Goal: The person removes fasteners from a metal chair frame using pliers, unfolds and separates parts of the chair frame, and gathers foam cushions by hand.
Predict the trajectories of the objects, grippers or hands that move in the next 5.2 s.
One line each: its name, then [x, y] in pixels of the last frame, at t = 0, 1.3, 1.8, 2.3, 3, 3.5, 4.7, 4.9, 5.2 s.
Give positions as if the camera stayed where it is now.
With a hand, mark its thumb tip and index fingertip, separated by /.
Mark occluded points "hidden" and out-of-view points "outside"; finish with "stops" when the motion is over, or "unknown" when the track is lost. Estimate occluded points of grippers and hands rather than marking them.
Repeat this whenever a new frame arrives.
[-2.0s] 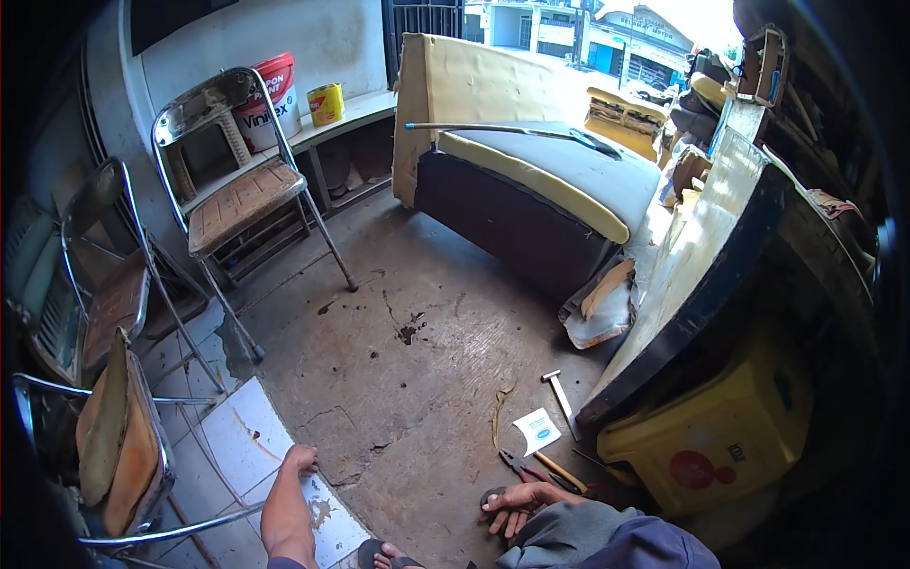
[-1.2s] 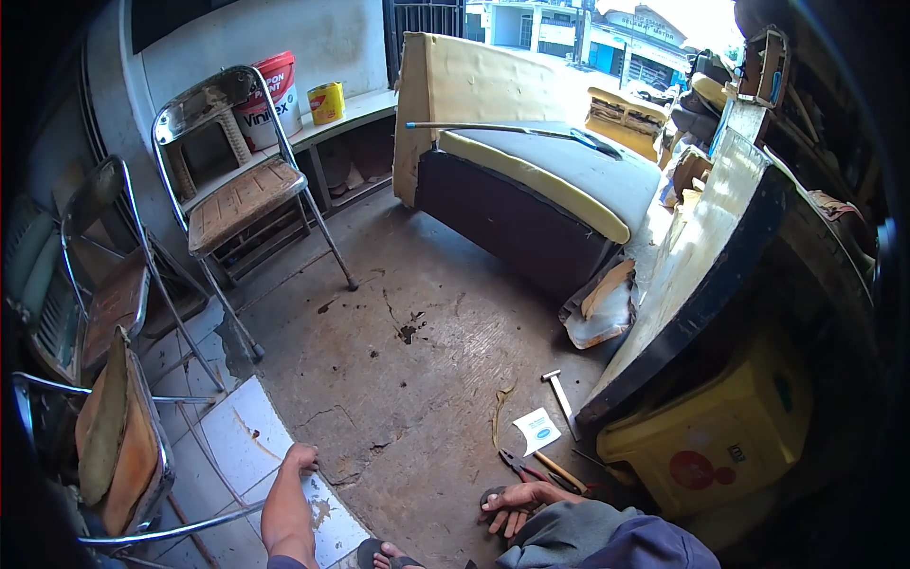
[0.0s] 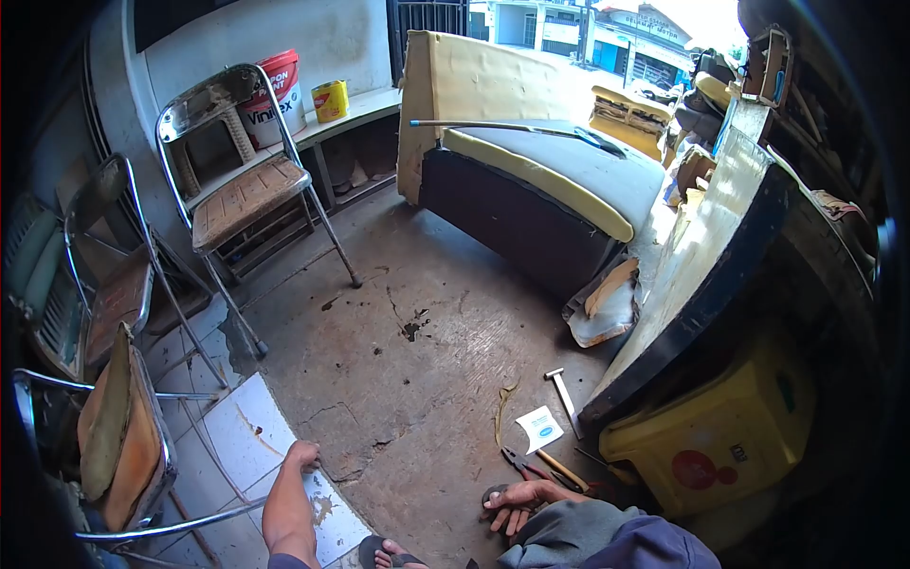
right hand: [490, 505]/[489, 516] [492, 505]/[491, 517] [491, 504]/[493, 518] [499, 509]/[495, 519] [501, 508]/[493, 518] [503, 508]/[494, 518] [488, 505]/[489, 517] [484, 509]/[485, 518] [470, 446]/[474, 450]

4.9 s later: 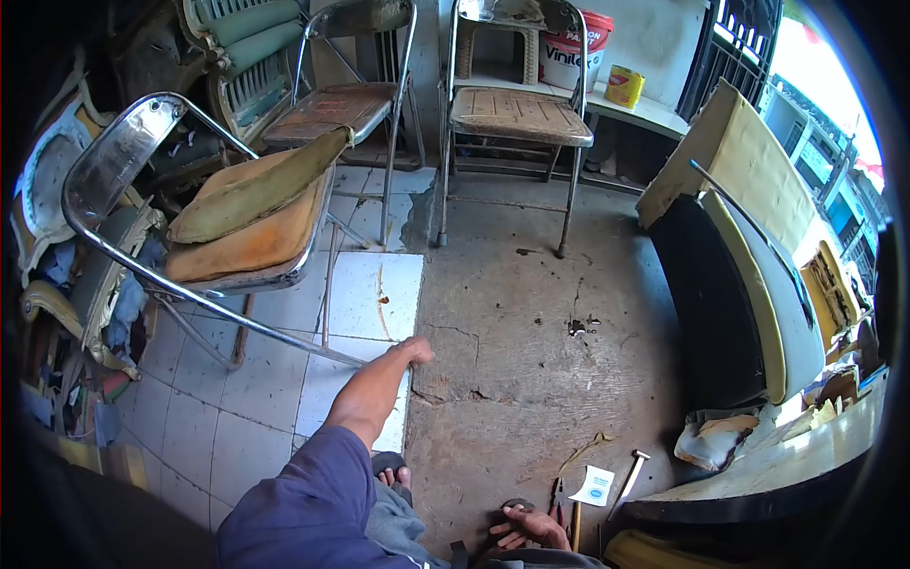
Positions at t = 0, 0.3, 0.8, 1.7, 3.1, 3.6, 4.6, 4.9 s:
metal folding chair with reddish seat: [341, 110] [341, 110] [341, 110] [347, 99] [338, 19] [336, 23] [342, 26] [346, 34]
left hand: [427, 356]/[419, 363] [445, 347]/[435, 351] [442, 229]/[460, 250] [297, 118]/[297, 152] outside/[327, 1] outside/[323, 8] outside/[328, 4] [318, 3]/[328, 14]
right hand: [507, 512]/[496, 518] [556, 460]/[551, 464] [573, 317]/[558, 343] [364, 3]/outside outside outside outside outside

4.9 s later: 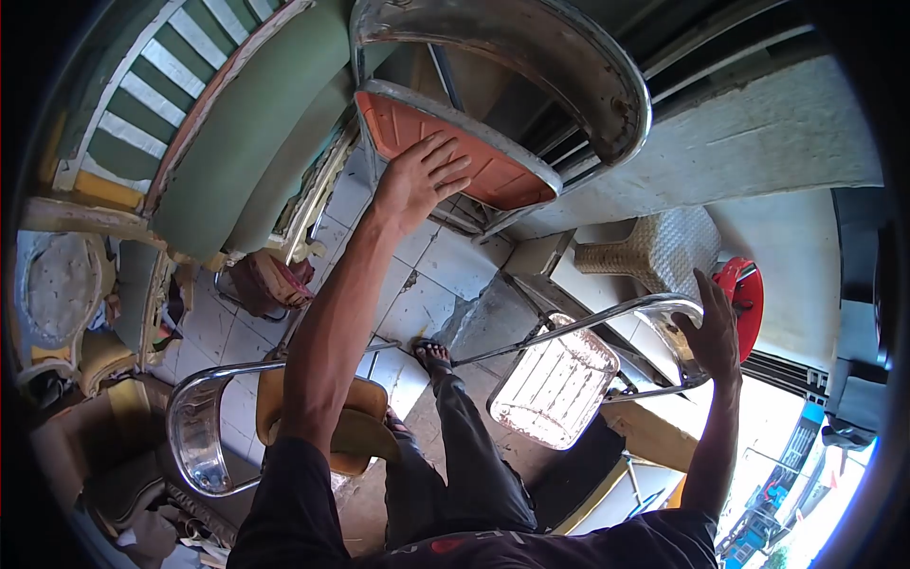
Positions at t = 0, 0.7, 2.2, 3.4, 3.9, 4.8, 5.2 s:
metal folding chair with reddish seat: [476, 131] [459, 148] [414, 329] [504, 136] [497, 140] [516, 116] [488, 118]
left hand: [429, 138]/[447, 137] [418, 173]/[432, 176] [513, 258]/[459, 262] [619, 27]/[595, 1] [582, 68]/[555, 8] [444, 147]/[469, 156] [427, 133]/[451, 141]
right hand: [682, 317]/[700, 270] [545, 39]/outside [408, 433]/[404, 394] [545, 60]/[493, 91] [608, 148]/[653, 116] [588, 79]/[624, 57] [565, 82]/[602, 47]

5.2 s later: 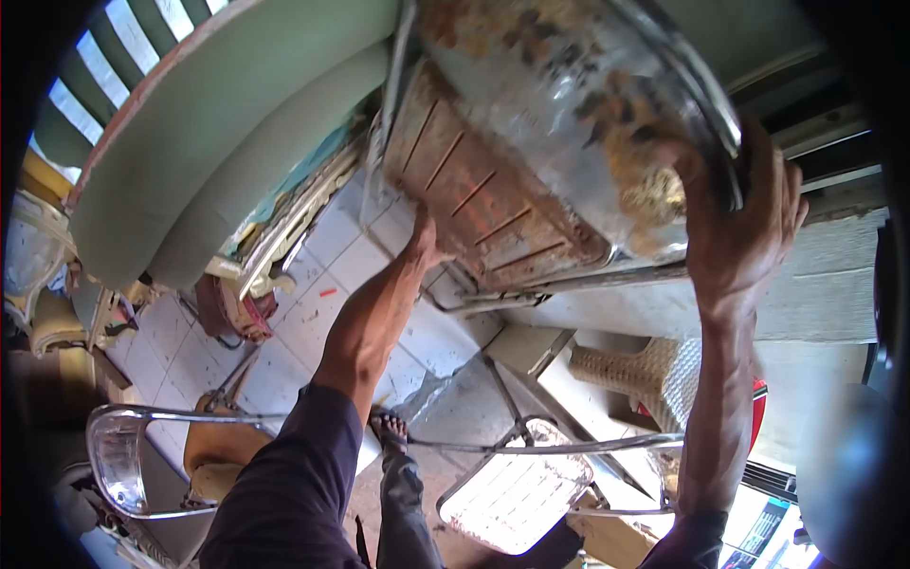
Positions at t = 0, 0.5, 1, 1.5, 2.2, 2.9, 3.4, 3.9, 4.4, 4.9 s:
metal folding chair with tan seat: [533, 481] [533, 481] [533, 481] [540, 489] [549, 531] outside outside [476, 558] [471, 568] [461, 490]
left hand: [429, 182]/[457, 198] [419, 271]/[428, 282] [341, 485]/[349, 488] [447, 518]/[442, 511] [457, 557]/[459, 544] outside outside/[562, 562] outside/[532, 535] [250, 545]/[261, 545] [426, 464]/[381, 457]
right hand: [656, 151]/[720, 110] [681, 139]/[730, 87] [729, 425]/[740, 412] [694, 439]/[705, 419] [670, 563]/[684, 549] outside outside outside outside outside

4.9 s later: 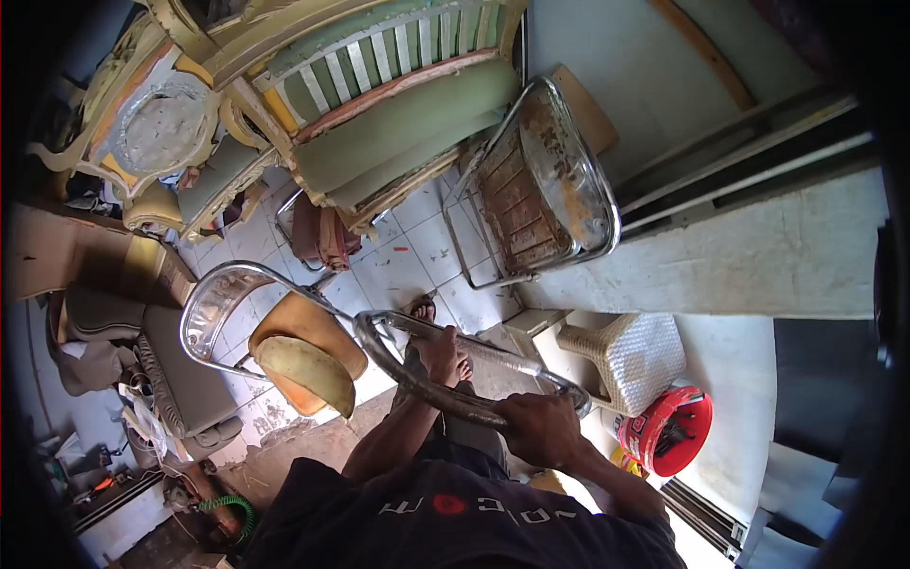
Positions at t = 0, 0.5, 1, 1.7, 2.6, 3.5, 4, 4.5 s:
metal folding chair with tan seat: [462, 370] [495, 215] [515, 197] [511, 200] stops
orange foam seat cushion: [309, 341] [309, 341] [309, 341] [309, 341] [305, 350] [376, 413] [598, 429] [660, 375]
olive foam backrest pad: [306, 371] [306, 371] [306, 371] [309, 371] [335, 366] [381, 418] [572, 492] [625, 482]
left hand: [452, 325]/[426, 327] [509, 192]/[498, 185] [511, 195]/[514, 199] [261, 358]/[268, 356] [294, 397]/[302, 400] [327, 462]/[335, 454] [549, 434]/[559, 425] [598, 367]/[589, 356]
right hand: [504, 427]/[500, 417] [524, 217]/[543, 219] [570, 156]/[594, 125] [549, 206]/[580, 184] [341, 372]/[345, 366] [391, 477]/[401, 465] [547, 549]/[554, 536] [590, 528]/[596, 516]

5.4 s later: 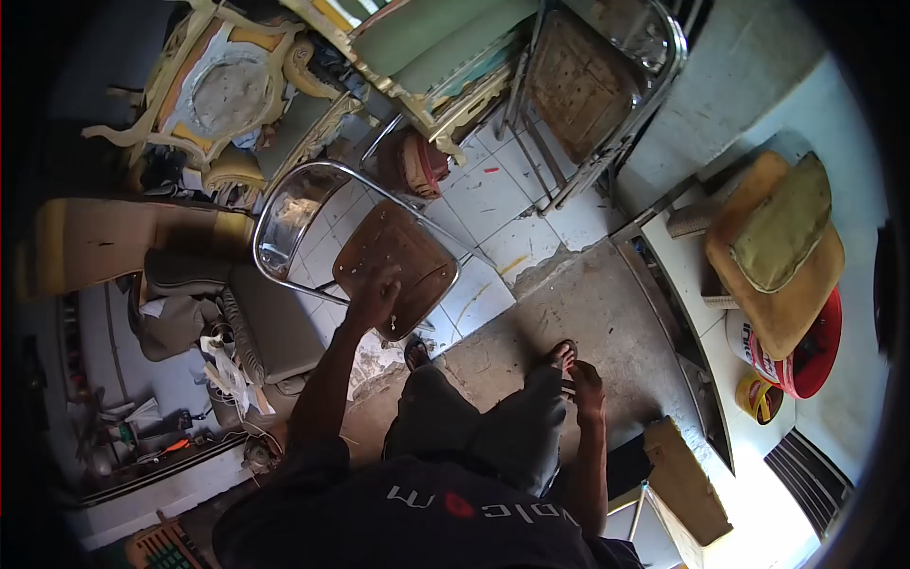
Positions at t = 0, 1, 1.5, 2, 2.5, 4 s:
metal folding chair with dark brown seat: [370, 256] [329, 256] [344, 206] [494, 90] [549, 62] [553, 88]
left hand: [396, 284]/[397, 272] [278, 314]/[272, 282] [286, 267]/[265, 206] [516, 83]/[461, 26] [609, 15]/outside [416, 240]/[420, 240]
right hand: [574, 367]/[574, 362] [335, 282]/[342, 284] [317, 200]/[336, 206] [491, 96]/[506, 81] [639, 38]/[620, 50] [436, 194]/[443, 196]

